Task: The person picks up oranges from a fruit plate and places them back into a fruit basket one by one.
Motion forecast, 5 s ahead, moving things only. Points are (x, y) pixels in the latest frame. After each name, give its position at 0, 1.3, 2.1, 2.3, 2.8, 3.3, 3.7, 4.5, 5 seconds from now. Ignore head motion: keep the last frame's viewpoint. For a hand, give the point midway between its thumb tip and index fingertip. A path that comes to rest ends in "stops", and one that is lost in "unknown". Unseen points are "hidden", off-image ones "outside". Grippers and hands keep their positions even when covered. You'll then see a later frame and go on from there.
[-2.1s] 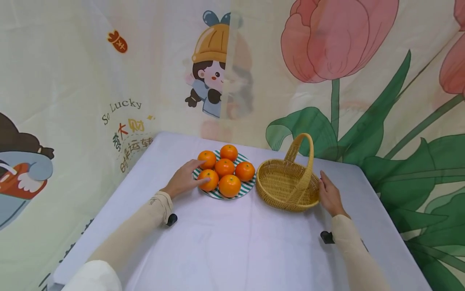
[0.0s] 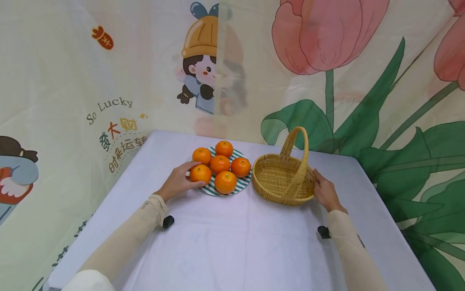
orange: (201, 175) (266, 161) (276, 173) (274, 178) (274, 183) (272, 183) stops
left hand: (201, 174) (269, 160) (278, 173) (277, 179) (277, 184) (274, 182) (268, 173) (229, 179) (227, 185)

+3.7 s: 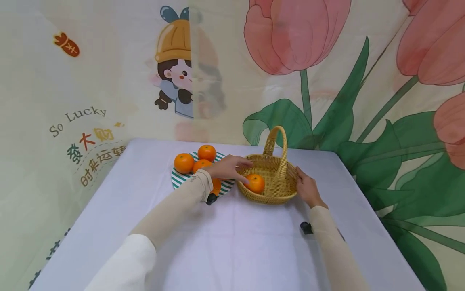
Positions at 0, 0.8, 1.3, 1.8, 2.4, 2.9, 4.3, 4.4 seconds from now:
orange: (215, 187) (215, 187) (203, 190) (203, 190) (214, 177) (245, 169) (284, 182) (284, 183)
left hand: (249, 174) (211, 183) (209, 189) (209, 189) (218, 176) (248, 168) (284, 183) (285, 184)

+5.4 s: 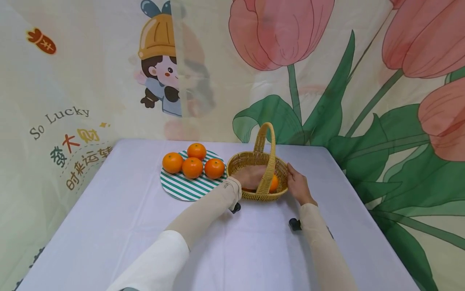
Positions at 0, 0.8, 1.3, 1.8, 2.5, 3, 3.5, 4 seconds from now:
left hand: (271, 179) (267, 184) (259, 173) (214, 158) (169, 154) (169, 158) (172, 160) (166, 159)

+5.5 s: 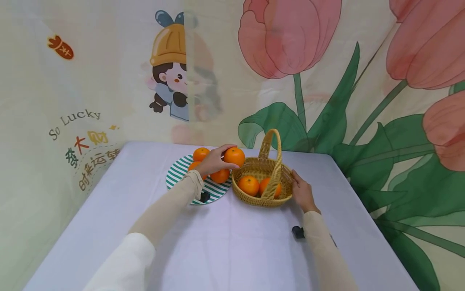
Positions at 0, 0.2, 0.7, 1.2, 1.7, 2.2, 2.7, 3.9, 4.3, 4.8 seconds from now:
orange: (234, 158) (241, 159) (253, 161) (260, 165) (261, 167) (260, 169) (260, 172) stops
left hand: (236, 155) (243, 157) (256, 160) (263, 164) (264, 167) (263, 168) (263, 171) (247, 156) (219, 153) (200, 161)

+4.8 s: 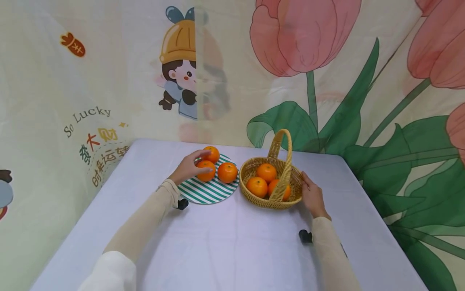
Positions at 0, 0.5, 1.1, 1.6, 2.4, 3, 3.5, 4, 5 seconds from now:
orange: (206, 171) (205, 171) (205, 170) (206, 160) (248, 157) (275, 159) (289, 165) (292, 170) (290, 173)
left hand: (209, 161) (208, 167) (208, 169) (208, 159) (252, 155) (280, 159) (293, 164) (295, 169) (293, 172)

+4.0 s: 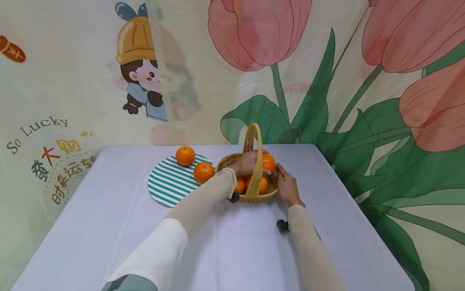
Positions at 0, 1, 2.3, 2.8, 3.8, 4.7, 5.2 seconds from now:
orange: (204, 172) (204, 172) (204, 172) (204, 172) (202, 172) (201, 169) (208, 161)
left hand: (268, 162) (267, 165) (265, 163) (241, 150) (205, 168) (202, 167) (210, 159)

